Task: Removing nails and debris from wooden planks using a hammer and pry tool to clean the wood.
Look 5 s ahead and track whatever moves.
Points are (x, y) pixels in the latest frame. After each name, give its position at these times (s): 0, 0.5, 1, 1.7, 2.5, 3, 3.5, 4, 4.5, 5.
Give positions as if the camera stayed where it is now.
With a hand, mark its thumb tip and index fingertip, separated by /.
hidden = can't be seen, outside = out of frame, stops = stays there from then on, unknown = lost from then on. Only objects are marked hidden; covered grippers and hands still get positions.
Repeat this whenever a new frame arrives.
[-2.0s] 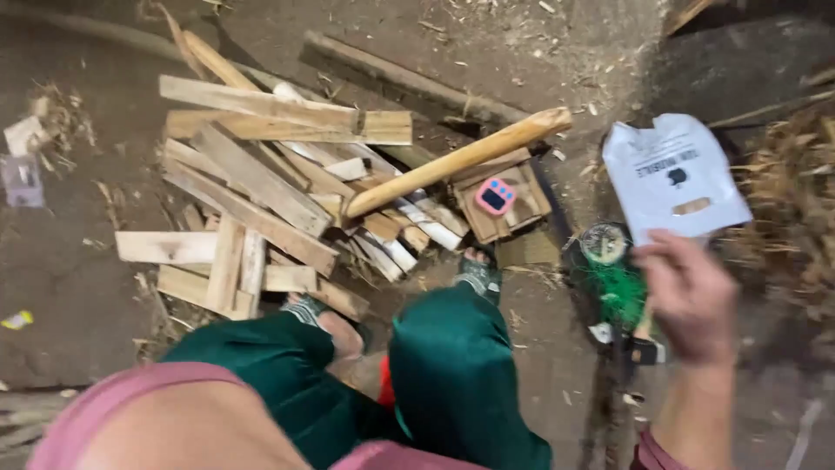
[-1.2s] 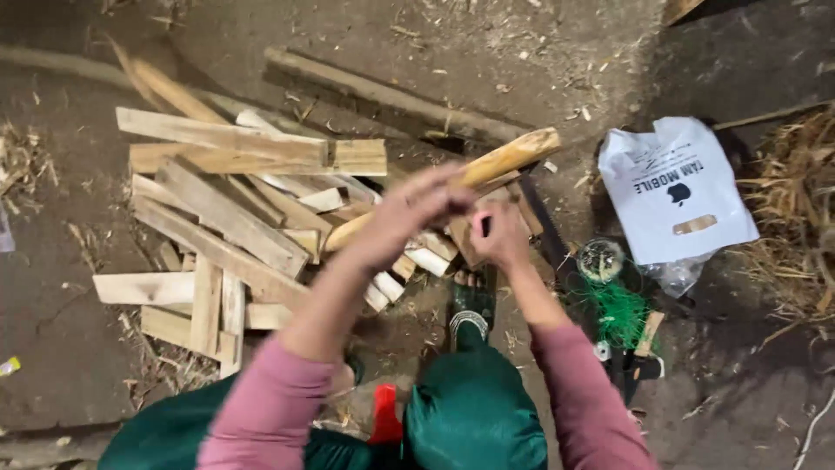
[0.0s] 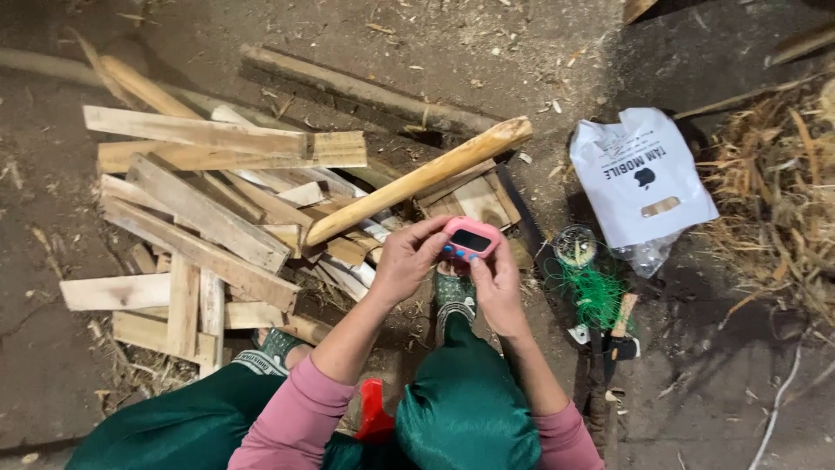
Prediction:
pink digital timer: (470, 240) (534, 205) (547, 182) (549, 171) stops
small wooden box: (470, 198) (470, 198) (470, 198) (468, 224) (562, 69) stops
peeled yellow wooden pole: (419, 180) (419, 180) (423, 185) (419, 209) (387, 105) (386, 107) (386, 107) (386, 107) (386, 107) (402, 128)
reddish-brown sandpaper sheet: (501, 265) (501, 265) (501, 265) (501, 265) (475, 259) (538, 187) (588, 191) stops
long-handled curved billhook: (596, 369) (596, 369) (596, 369) (596, 369) hidden hidden (619, 355) (620, 346) hidden hidden
left hand: (450, 238)/(452, 218) (420, 234)/(417, 201) (347, 242)/(338, 222) (361, 250)/(354, 219) (337, 192)/(318, 172) (288, 209)/(270, 181) (312, 268)/(299, 233) (227, 358)/(201, 309) (121, 395)/(83, 357) (135, 425)/(126, 363)
right hand: (474, 255)/(483, 222) (526, 218)/(518, 205) (553, 202)/(569, 191) (483, 236)/(491, 236) (493, 243)/(497, 223) (547, 242)/(544, 216) (609, 368)/(619, 355) (601, 357)/(619, 340) (481, 226)/(474, 206) (380, 167)/(365, 132)

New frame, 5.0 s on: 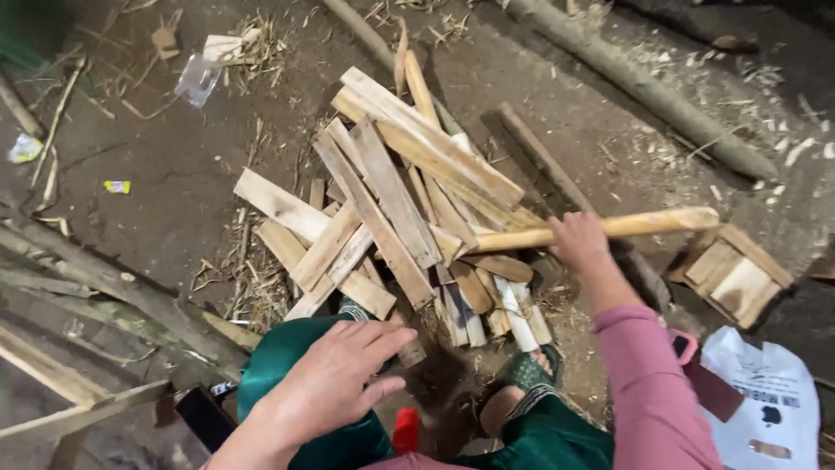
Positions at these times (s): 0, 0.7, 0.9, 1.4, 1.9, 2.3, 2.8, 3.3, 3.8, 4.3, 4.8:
peeled yellow wooden pole: (587, 230) (780, 304) (756, 242) (580, 144) (643, 188) stops
pale plank with grey stain: (432, 134) (432, 134) (432, 134) (432, 134) (381, 163) (343, 183) (347, 173) (374, 164) (346, 243) (362, 251) (376, 221)
long yellowish plank: (433, 159) (433, 159) (433, 159) (433, 159) (367, 175) (323, 216) (341, 219) stops
left hand: (396, 384)/(410, 330) (387, 398)/(400, 345) (397, 407)/(409, 350) (395, 384)/(405, 339) (388, 425)/(401, 369) (381, 440)/(401, 379) (371, 264)/(331, 239) (299, 248)/(324, 236) (281, 258)/(284, 231) (253, 350)/(266, 305) (323, 308)/(309, 293)
right hand: (555, 251)/(561, 218) outside (752, 278)/(799, 261) (589, 175)/(589, 159) (435, 261)/(433, 237) (406, 307)/(402, 274) (648, 458)/(657, 438) (613, 467)/(619, 450) (599, 432)/(609, 427) outside/(666, 466) outside

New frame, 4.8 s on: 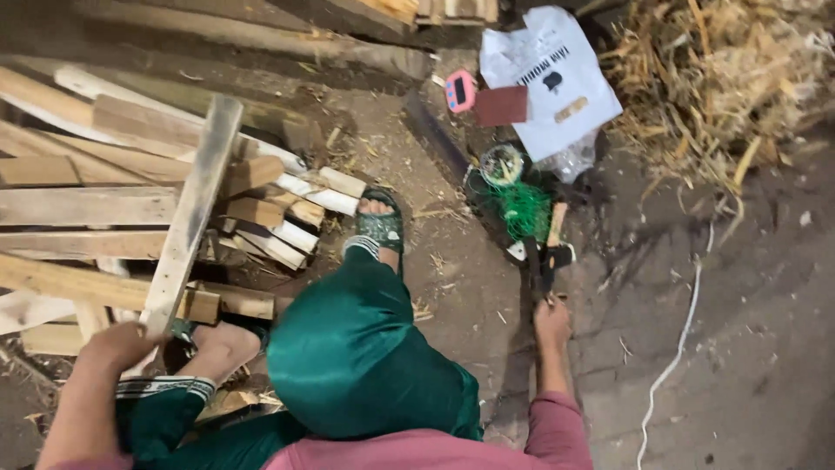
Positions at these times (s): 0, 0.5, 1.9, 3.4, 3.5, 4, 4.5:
pale plank with grey stain: (190, 219) (218, 207) (201, 229) (38, 403) (36, 393) (3, 414) (17, 392)
long-handled curved billhook: (538, 290) (577, 323) (506, 340) (246, 342) (271, 324) (291, 289) (241, 308)
tangle of green netting: (522, 209) (550, 165) (497, 260) stops
left hand: (169, 348)/(149, 344) (206, 313)/(188, 334) (81, 315)/(87, 301) outside outside outside outside
right hand: (547, 307)/(553, 298) (574, 315)/(573, 296) (510, 346)/(494, 321) (271, 375)/(267, 349) (304, 352)/(300, 335) (294, 310)/(286, 292) (260, 333)/(258, 318)

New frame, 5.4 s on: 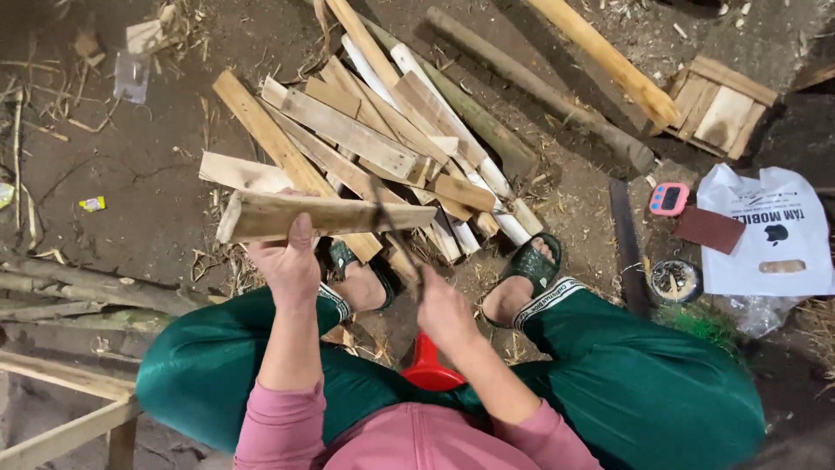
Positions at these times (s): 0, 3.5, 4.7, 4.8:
pale plank with grey stain: (326, 217) hidden (232, 251) (232, 251)
long yellowish plank: (294, 164) hidden (449, 129) (463, 149)
long-handled curved billhook: (407, 258) (548, 226) stops
claw hammer with black grip: hidden outside (624, 267) (622, 261)
right hand: (433, 295)/(427, 269) outside (593, 292)/(598, 275) (593, 290)/(597, 271)

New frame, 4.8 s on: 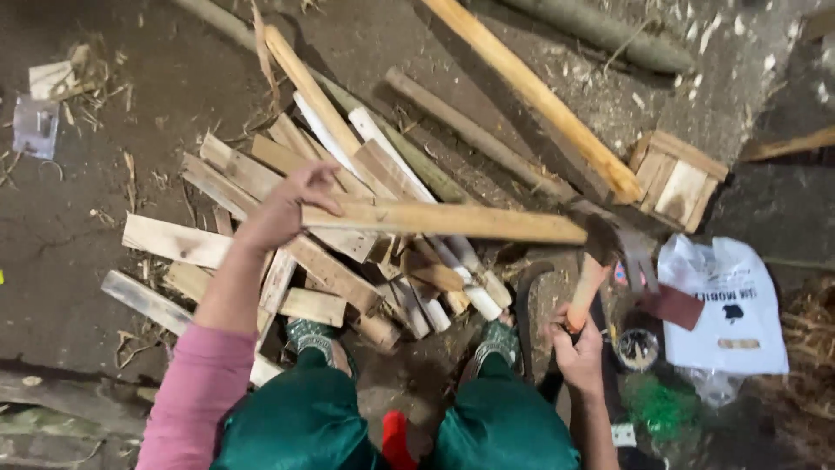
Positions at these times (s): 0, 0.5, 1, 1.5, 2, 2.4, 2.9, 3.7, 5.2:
long yellowish plank: (444, 221) (442, 235) (450, 220) (522, 221) (513, 220) (521, 216) (525, 216) (521, 218) (521, 227)
claw hammer with black grip: (581, 307) (540, 304) (626, 340) (461, 296) (462, 279) (472, 279) (463, 281) (476, 295) (465, 285)
left hand: (329, 222)/(335, 212) (318, 236)/(317, 202) (306, 232)/(317, 226) (394, 243)/(389, 247) (391, 240)/(387, 244) (395, 244)/(389, 244) (393, 240)/(389, 245) (395, 244)/(392, 245) (395, 239)/(390, 239)
right hand: (555, 334)/(558, 316) (533, 326)/(533, 308) (598, 344)/(603, 331) (470, 306)/(474, 287) (460, 292)/(464, 272) (470, 293)/(473, 275) (455, 286)/(455, 269) (482, 307)/(479, 298) (465, 294)/(462, 279)

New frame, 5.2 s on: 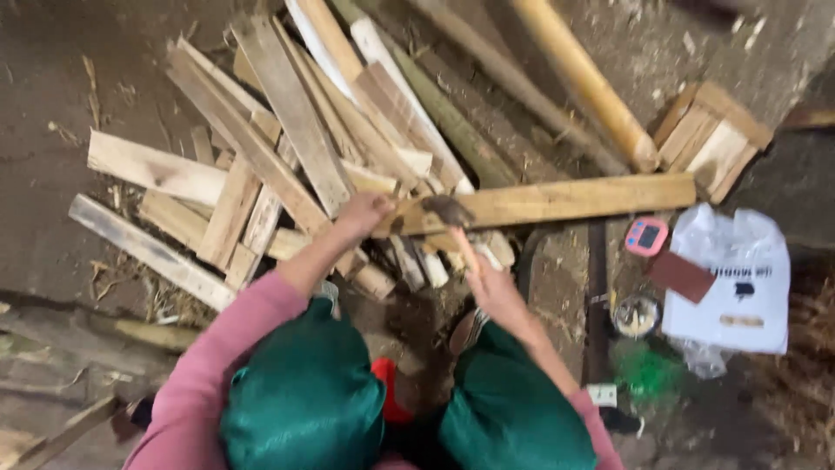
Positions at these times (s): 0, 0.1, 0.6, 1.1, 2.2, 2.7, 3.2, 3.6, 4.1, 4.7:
long yellowish plank: (535, 204) (536, 209) (534, 201) (530, 197) (535, 205) (541, 197) (532, 195) (532, 188) (550, 189) (563, 179)
claw hammer with black grip: (471, 264) (485, 275) (492, 270) (517, 261) (651, 372) (571, 324) (453, 232) (476, 271) (484, 262) (478, 239)
left hand: (396, 208)/(390, 206) (396, 207)/(388, 206) (388, 209)/(384, 208) (387, 206)/(384, 204) (392, 216)/(408, 181) (395, 207)/(400, 195) (399, 215)/(389, 198) (415, 231)/(412, 190) (415, 237)/(411, 192) (428, 239)/(418, 189)
right hand: (471, 274)/(468, 257) (471, 280)/(470, 258) (486, 288)/(478, 261) (501, 286)/(500, 260) (642, 354)/(637, 365) (567, 321)/(573, 304) (448, 234)/(446, 216) (451, 238)/(452, 204) (480, 269)/(464, 231) (447, 227)/(456, 217)

